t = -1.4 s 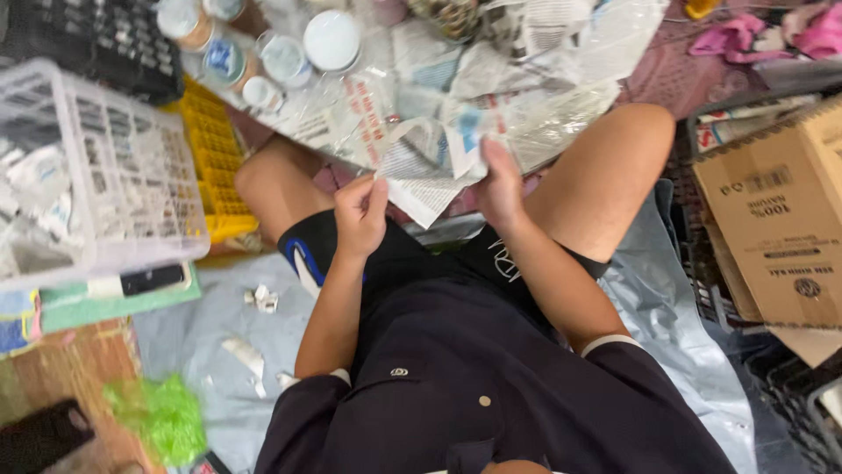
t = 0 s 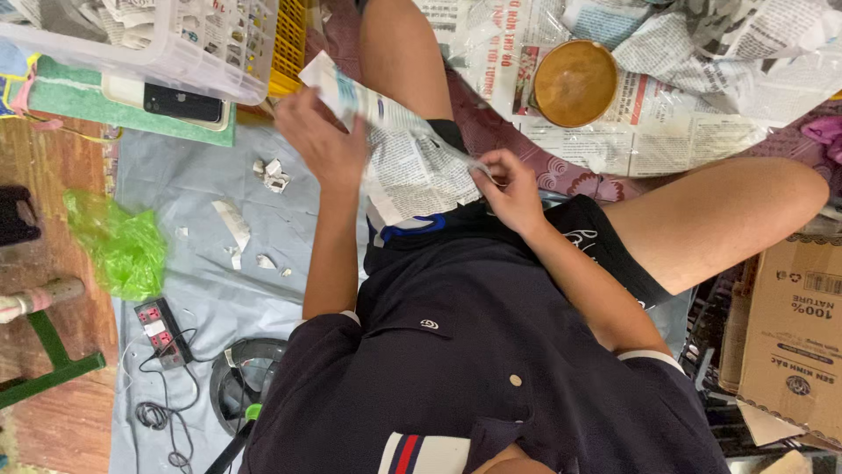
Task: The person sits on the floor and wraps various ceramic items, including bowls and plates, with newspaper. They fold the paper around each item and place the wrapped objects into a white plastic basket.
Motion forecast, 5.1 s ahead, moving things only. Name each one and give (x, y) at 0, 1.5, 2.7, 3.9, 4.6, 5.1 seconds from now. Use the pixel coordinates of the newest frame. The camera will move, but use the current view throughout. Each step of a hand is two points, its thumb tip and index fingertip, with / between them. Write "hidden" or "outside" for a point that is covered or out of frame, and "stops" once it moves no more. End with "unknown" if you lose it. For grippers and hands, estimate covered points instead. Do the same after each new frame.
newspaper sheet with blue headline: (401, 155) (413, 101) (371, 88) (411, 191) (421, 155) (412, 169)
small white ceramic bowl: hidden outside (391, 140) (396, 153) (420, 151) hidden
left hand: (355, 117)/(315, 94) (474, 145)/(462, 93) (426, 174)/(438, 142) (346, 123)/(344, 112) (412, 183)/(405, 171) (411, 180)/(404, 174)
right hand: (474, 173)/(479, 165) outside (408, 182)/(411, 109) (414, 191)/(398, 129) (435, 102)/(454, 43) (440, 161)/(417, 151)

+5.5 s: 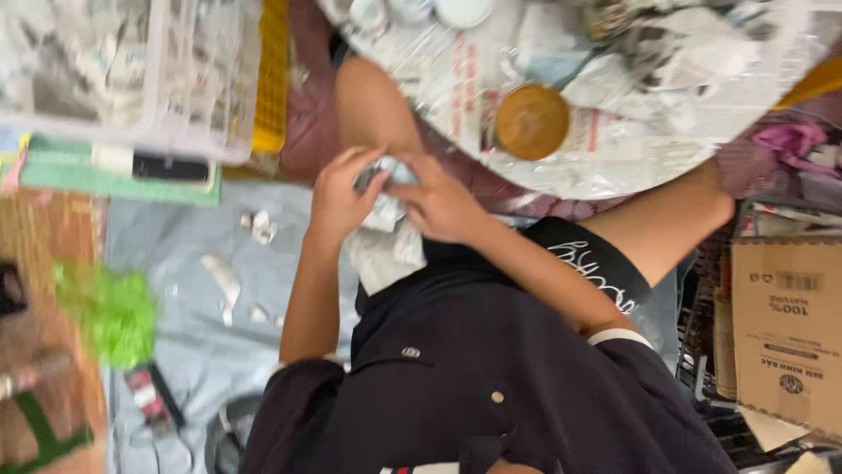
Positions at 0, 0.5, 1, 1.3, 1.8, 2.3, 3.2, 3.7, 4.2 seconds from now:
newspaper sheet with blue headline: (385, 217) (386, 210) (395, 213) (394, 215) (389, 218) (393, 200) (460, 187) (511, 183) (500, 192)
left hand: (382, 171)/(380, 143) (390, 159)/(387, 143) (405, 181)/(402, 157) (391, 183)/(397, 154) (391, 177)/(390, 157) (386, 156)/(382, 141) (461, 192)/(453, 162) (491, 233)/(496, 182) (492, 213)/(480, 178)
right hand: (410, 206)/(385, 189) (422, 210)/(425, 203) (415, 193)/(414, 185) (393, 192)/(408, 147) (389, 204)/(399, 144) (418, 219)/(401, 212) (468, 180)/(468, 168) (524, 172)/(516, 164) (509, 181)/(503, 179)

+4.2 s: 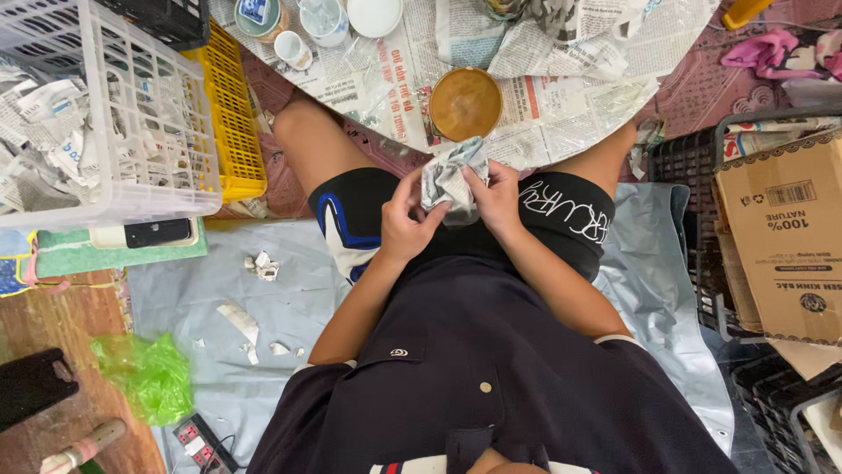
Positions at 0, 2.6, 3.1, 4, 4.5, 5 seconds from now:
large newspaper sheet: (55, 134) (55, 134) (55, 134) (55, 134) (101, 185) outside
left hand: (446, 203)/(427, 173) (464, 156)/(480, 172) (326, 237)/(321, 211) (52, 121)/(34, 100) (107, 151)/(90, 141) outside

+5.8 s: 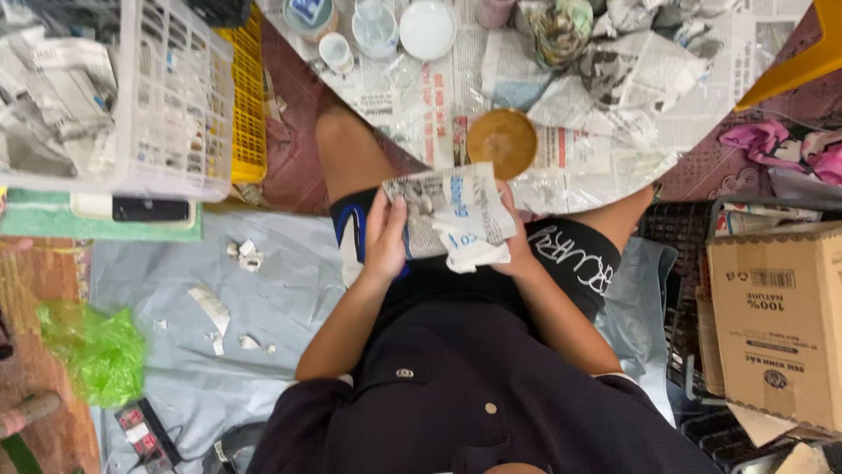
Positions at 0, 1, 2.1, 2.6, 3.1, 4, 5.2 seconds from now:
brown ceramic bowl: (501, 142) (501, 142) (501, 142) (501, 142) (501, 142) (527, 123) (415, 154)
large newspaper sheet: (450, 213) (491, 217) (460, 198) (436, 225) (402, 200) (356, 181) (390, 215)
left hand: (400, 202)/(406, 181) (474, 235)/(468, 208) (463, 253)/(465, 226) (404, 244)/(402, 233) unknown
right hand: (473, 234)/(486, 187) (524, 225)/(510, 214) (520, 212)/(506, 211) (519, 194)/(494, 186) (463, 205)/(452, 209) (539, 148)/(540, 142) (463, 157)/(454, 115)

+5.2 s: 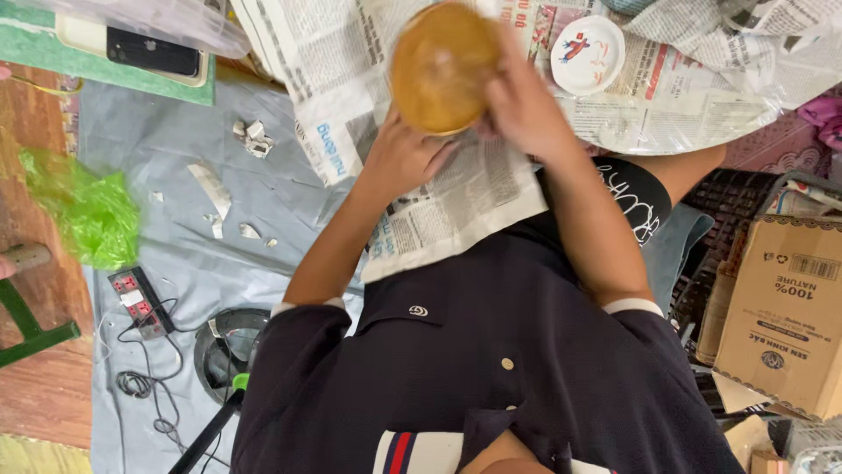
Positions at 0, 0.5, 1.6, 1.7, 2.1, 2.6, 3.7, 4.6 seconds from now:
brown ceramic bowl: (445, 68) (379, 147) (394, 174) (398, 174) (359, 194) (385, 196) hidden hidden
large newspaper sheet: (395, 138) (359, 90) (417, 113) (416, 114) (383, 175) (404, 178) (392, 163) (410, 144)
left hand: (452, 154)/(456, 131) (305, 103)/(301, 103) (403, 191)/(398, 159) (403, 196)/(398, 158) (372, 166)/(373, 135) (405, 127)/(392, 90) (351, 146)/(353, 124) (398, 178)/(401, 155)
right hand: (503, 83)/(506, 19) (425, 117)/(403, 80) (463, 86)/(473, 61) (455, 106)/(462, 93) (418, 185)/(397, 160) (490, 211)/(440, 198) (421, 149)/(423, 101) (414, 142)/(433, 87)

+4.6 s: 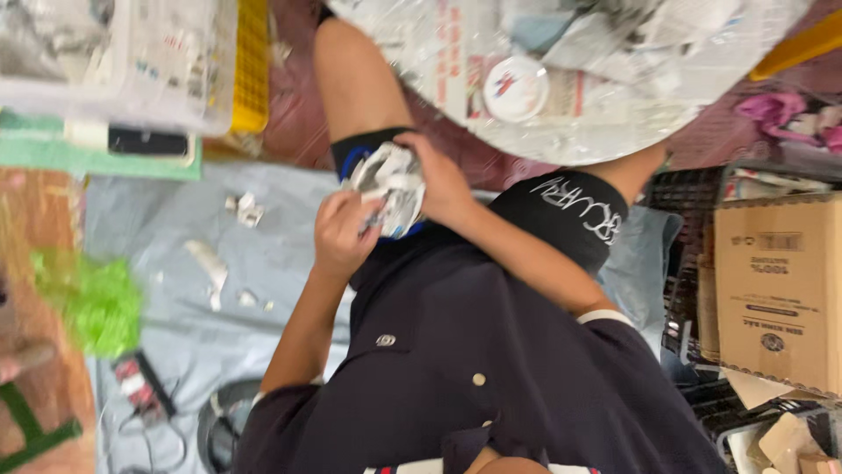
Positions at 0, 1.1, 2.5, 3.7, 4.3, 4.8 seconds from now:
large newspaper sheet: (388, 188) (387, 160) outside hidden hidden hidden
left hand: (382, 219)/(379, 197) (367, 191)/(384, 175) outside outside/(37, 109) (96, 126)/(52, 108) outside
right hand: (392, 187)/(401, 141) (423, 182)/(407, 179) outside (254, 223)/(205, 191) (245, 236)/(194, 200) (263, 230)/(223, 192)

